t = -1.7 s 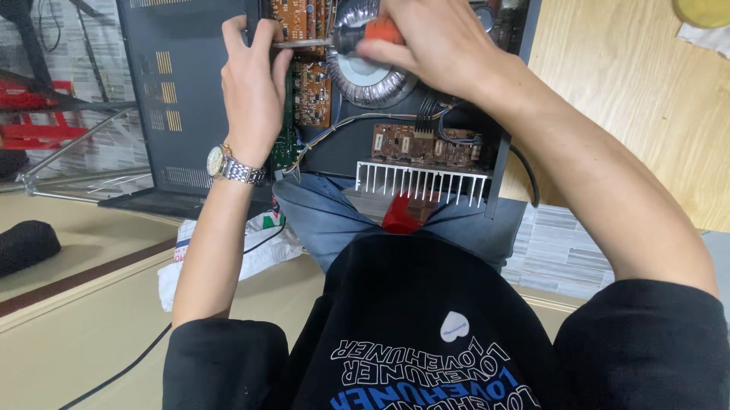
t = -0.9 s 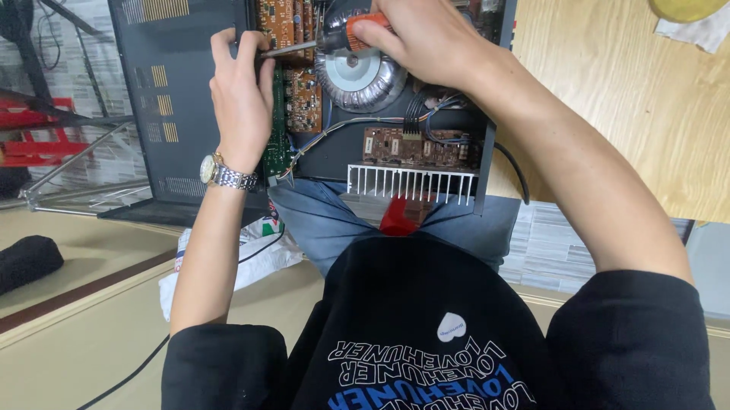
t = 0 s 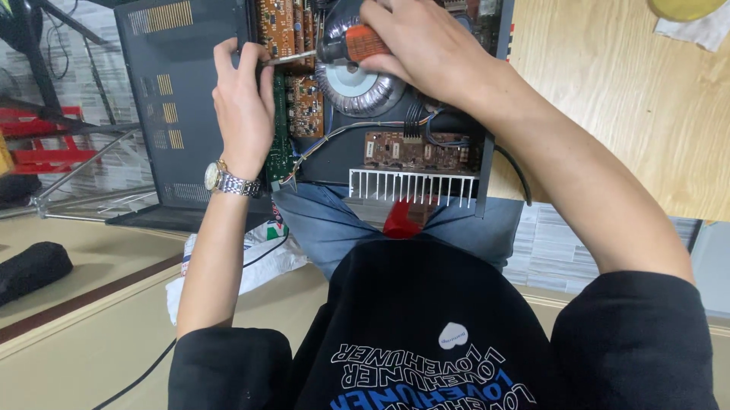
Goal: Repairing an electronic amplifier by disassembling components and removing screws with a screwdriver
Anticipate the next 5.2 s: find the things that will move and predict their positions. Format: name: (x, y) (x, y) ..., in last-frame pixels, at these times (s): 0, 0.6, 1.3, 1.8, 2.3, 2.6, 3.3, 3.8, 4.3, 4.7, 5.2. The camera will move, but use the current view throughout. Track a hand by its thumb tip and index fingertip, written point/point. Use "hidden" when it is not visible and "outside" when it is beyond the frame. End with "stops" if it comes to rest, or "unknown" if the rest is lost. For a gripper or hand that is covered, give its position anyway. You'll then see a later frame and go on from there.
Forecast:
large screwdriver with orange and black handle: (340, 48) (342, 50) (340, 60) (341, 50) (349, 52) (344, 54) (343, 59) (338, 64) (340, 61) (335, 65) (334, 72)
left hand: (267, 65)/(263, 55) (263, 68)/(263, 49) (262, 70)/(262, 49) (271, 65)/(263, 42) (290, 67)/(290, 64) (293, 70)/(291, 56) (291, 64)/(299, 67) (301, 64)/(304, 62) (303, 63)/(306, 61) (188, 55)/(183, 47) (210, 64)/(221, 66)
right hand: (365, 60)/(376, 29) (364, 65)/(384, 27) (359, 42)/(389, 56) (366, 49)/(391, 35) (386, 66)/(388, 21) (368, 42)/(400, 50) (379, 76)/(379, 32) (371, 82)/(368, 26) (367, 80)/(381, 47) (362, 80)/(389, 54) (358, 89)/(391, 63)

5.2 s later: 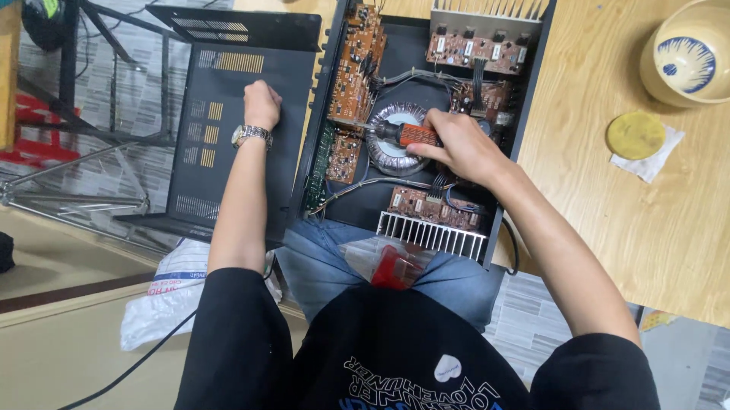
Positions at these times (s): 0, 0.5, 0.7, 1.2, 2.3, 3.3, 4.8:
large screwdriver with orange and black handle: (395, 132) (396, 131) (395, 129) (418, 138) (422, 214) (407, 131) (395, 121)
left hand: (269, 100)/(278, 104) (262, 76)/(270, 77) (280, 57)/(285, 55) (312, 148)/(296, 134) (321, 214)/(301, 210) (336, 133)/(312, 86) (335, 129)/(321, 81)
right hand: (410, 149)/(438, 139) (409, 145)/(435, 138) (412, 141)/(433, 134) (439, 155)/(441, 127) (450, 223)/(445, 197) (425, 140)/(436, 125) (411, 133)/(420, 106)

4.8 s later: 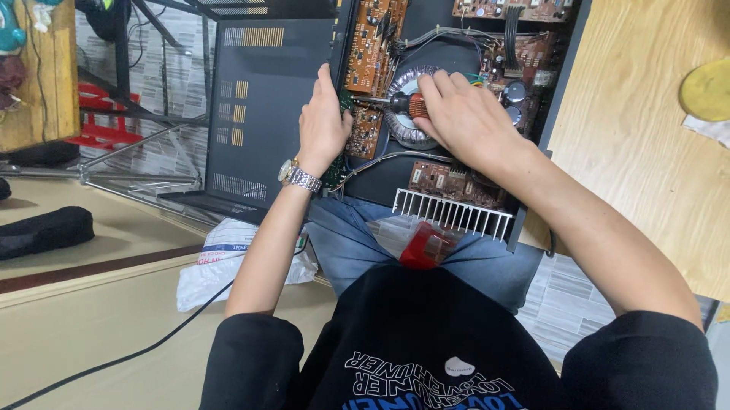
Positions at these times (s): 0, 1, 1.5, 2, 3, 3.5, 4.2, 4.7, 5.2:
large screwdriver with orange and black handle: (401, 104) (408, 104) (411, 103) (401, 110) (408, 108) (415, 98) (419, 108) stops
left hand: (341, 115)/(321, 64) (396, 108)/(376, 106) (403, 103)/(395, 104) unknown
right hand: (420, 116)/(430, 85) (421, 110)/(424, 101) (427, 114)/(431, 98) (423, 116)/(436, 96) (421, 118)/(410, 95) (434, 111)/(437, 84) (443, 119)/(451, 93) (437, 112)/(453, 94) (452, 119)/(450, 91)

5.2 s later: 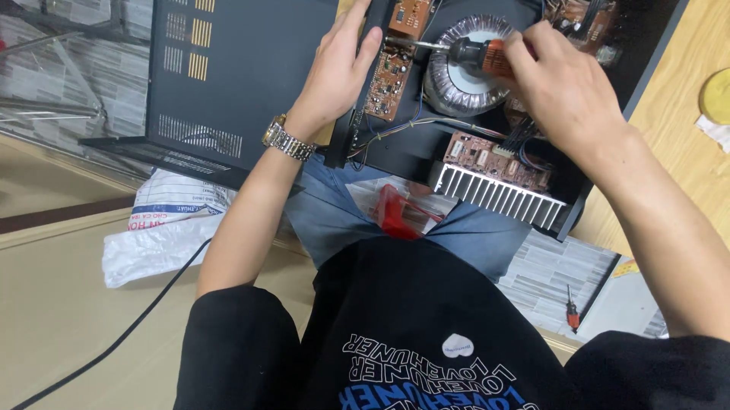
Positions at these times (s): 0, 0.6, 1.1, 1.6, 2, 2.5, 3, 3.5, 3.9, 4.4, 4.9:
large screwdriver with orange and black handle: (468, 54) (465, 63) (464, 60) (466, 62) (463, 62) (461, 64) (469, 60) (466, 61) (462, 63) (460, 69) (475, 86)
left hand: (377, 33)/outside (377, 34)/outside (375, 36)/outside (374, 40)/outside (374, 40)/outside (375, 40)/outside (378, 39)/outside (377, 40)/outside (374, 41)/outside (373, 42)/(369, 1) (368, 52)/(354, 9)
right hand: (504, 76)/(516, 39) (499, 83)/(509, 56) (497, 85)/(510, 52) (505, 95)/(513, 43) (489, 77)/(511, 54) (486, 73)/(506, 64) (490, 60)/(515, 65) (500, 71)/(518, 63) (490, 96)/(513, 48) (481, 93)/(503, 73) (500, 107)/(529, 92)

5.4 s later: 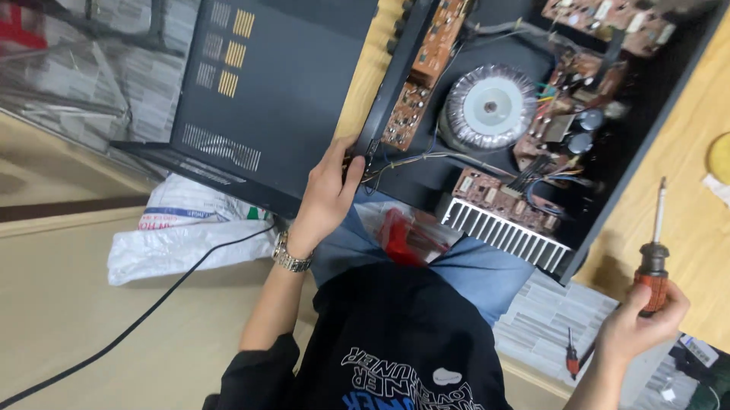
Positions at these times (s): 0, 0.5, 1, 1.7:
large screwdriver with orange and black handle: (654, 260) (643, 227) (652, 228) (650, 236)
left hand: (359, 163)/(357, 138) (355, 165)/(357, 145) (386, 234)/(386, 212) (449, 243)/(462, 210)
right hand: (646, 290)/(659, 282) (631, 248)/(653, 248) (636, 251)/(664, 248) (630, 257)/(659, 257)

